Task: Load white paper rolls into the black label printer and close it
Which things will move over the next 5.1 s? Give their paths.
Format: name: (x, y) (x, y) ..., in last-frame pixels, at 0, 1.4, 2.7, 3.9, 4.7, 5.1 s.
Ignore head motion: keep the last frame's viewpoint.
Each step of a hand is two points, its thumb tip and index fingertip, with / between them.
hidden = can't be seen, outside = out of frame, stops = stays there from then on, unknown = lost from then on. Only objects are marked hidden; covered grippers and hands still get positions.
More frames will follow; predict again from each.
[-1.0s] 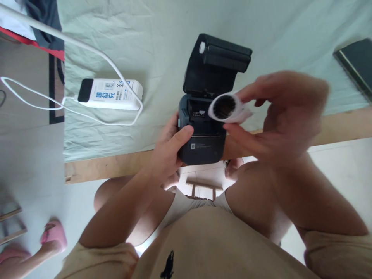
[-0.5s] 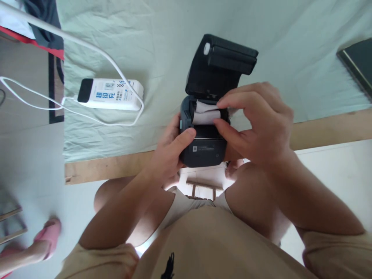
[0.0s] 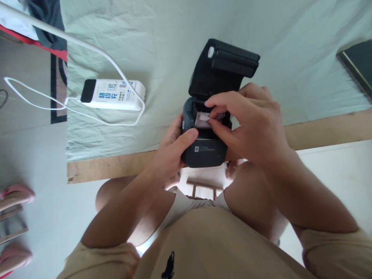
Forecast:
black label printer: (205, 131) (208, 132) (203, 133) (209, 136) (213, 124) (218, 130)
left hand: (197, 126)/(197, 114) (208, 141)/(194, 111) (203, 127)/(201, 116) (203, 127)/(205, 130) (198, 116)/(215, 102) (203, 119)/(220, 125)
right hand: (217, 113)/(206, 109) (218, 129)/(250, 147) (227, 132)/(237, 148) (231, 139)/(235, 152) (228, 118)/(239, 149) (228, 120)/(240, 150)

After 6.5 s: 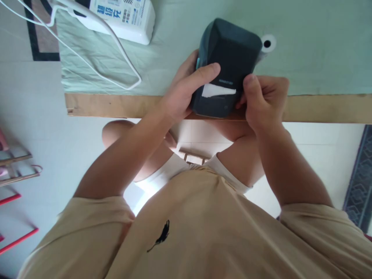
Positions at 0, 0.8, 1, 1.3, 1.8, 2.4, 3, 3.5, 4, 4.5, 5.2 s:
black label printer: (226, 68) (228, 70) (225, 74) (226, 74) (227, 76) (224, 75) (222, 75) (222, 77) (223, 71) (217, 62) (216, 59)
thin white paper roll with wide core: hidden hidden hidden hidden hidden hidden (228, 75) (232, 75) (314, 45) (297, 42) (297, 42)
thick white paper roll with narrow core: (266, 46) (266, 46) (266, 46) (266, 46) (266, 46) (266, 46) (266, 46) (266, 46) (266, 46) (266, 46) (257, 60)
left hand: (222, 58)/(220, 60) (220, 59)/(224, 66) (220, 58)/(224, 65) (223, 60)/(227, 69) (219, 66)/(225, 61) (201, 53)/(219, 58) (216, 58)/(224, 56) (219, 55)/(227, 61) (216, 53)/(224, 54) (210, 37)/(217, 48) (211, 34)/(214, 48)
right hand: (244, 70)/(242, 108) (249, 78)/(241, 106) (248, 79)/(240, 106) (246, 78)/(241, 106) (246, 75)/(247, 111) (231, 87)/(260, 94) (282, 29)/(284, 59) (238, 79)/(242, 56) (279, 52)/(294, 47) (260, 59)/(282, 25) (245, 70)/(252, 44)

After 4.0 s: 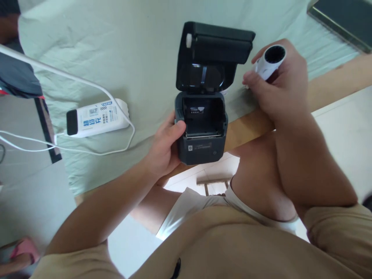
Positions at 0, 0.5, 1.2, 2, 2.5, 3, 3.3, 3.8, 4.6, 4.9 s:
black label printer: (201, 124) (192, 117) (189, 117) (189, 121) (189, 122) stops
thin white paper roll with wide core: (269, 63) (252, 69) stops
thick white paper roll with narrow core: (226, 85) (226, 85) (226, 95) (192, 112) (191, 122) hidden hidden hidden (194, 121) (195, 119)
left hand: (187, 116)/(195, 110) (176, 106)/(186, 106) (175, 106)/(184, 109) (175, 110)/(185, 103) (190, 131)/(180, 101) (195, 140)/(178, 101) (184, 120)/(182, 103) (165, 105)/(184, 106) (163, 103)/(188, 104) (176, 112)/(189, 104)
right hand: (240, 79)/(252, 70) (228, 95)/(231, 70) (220, 106)/(214, 88) (200, 108)/(194, 113) (191, 140)/(198, 140) (231, 103)/(216, 67) (197, 123)/(191, 85) (200, 114)/(193, 86) (240, 75)/(244, 77) (201, 111)/(198, 104)

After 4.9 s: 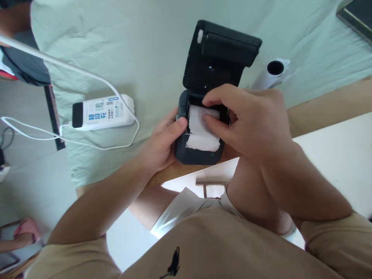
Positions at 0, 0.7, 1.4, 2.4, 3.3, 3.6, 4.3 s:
thin white paper roll with wide core: (271, 74) (271, 74) (271, 74) (244, 105) (203, 125) stops
thick white paper roll with narrow core: (203, 122) (266, 91) (238, 103) hidden (241, 105) stops
left hand: (186, 114)/(199, 106) (186, 110)/(198, 114) (186, 110)/(201, 115) (188, 110)/(198, 115) (203, 142)/(193, 107) (200, 148)/(195, 110) (184, 112)/(197, 111)
right hand: (211, 115)/(209, 107) (258, 87)/(257, 76) (230, 117)/(228, 95) (222, 125)/(223, 109) (229, 120)/(225, 97) unknown

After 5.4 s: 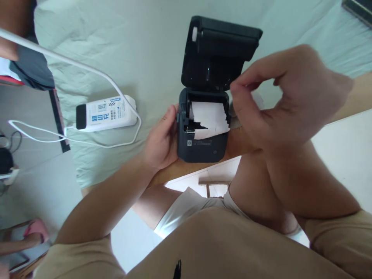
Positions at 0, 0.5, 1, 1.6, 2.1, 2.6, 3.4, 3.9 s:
thin white paper roll with wide core: (208, 116) (205, 124) (235, 101) (286, 63) stops
thick white paper roll with narrow core: (243, 101) (243, 101) (243, 101) (243, 101) (240, 96) (269, 76) (203, 126) hidden
left hand: (175, 103)/(197, 105) (182, 104)/(198, 109) (185, 104)/(199, 110) (180, 100)/(201, 105) (181, 102)/(202, 108) (191, 113)/(199, 110) (202, 139)/(196, 110) (201, 142)/(193, 109)
right hand: (236, 84)/(223, 92) (213, 116)/(216, 115) unknown

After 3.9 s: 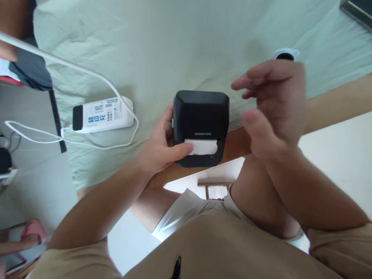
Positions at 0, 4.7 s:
left hand: (197, 145)/(190, 111) (184, 130)/(182, 104)

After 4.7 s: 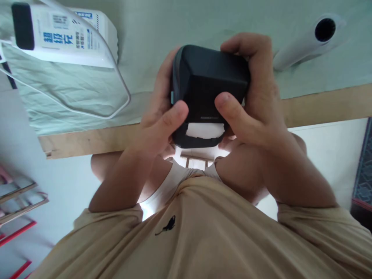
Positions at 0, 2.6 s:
black label printer: (208, 96) (198, 91)
left hand: (181, 89)/(187, 52) (176, 81)/(186, 77)
right hand: (214, 104)/(212, 62) (227, 81)/(237, 51)

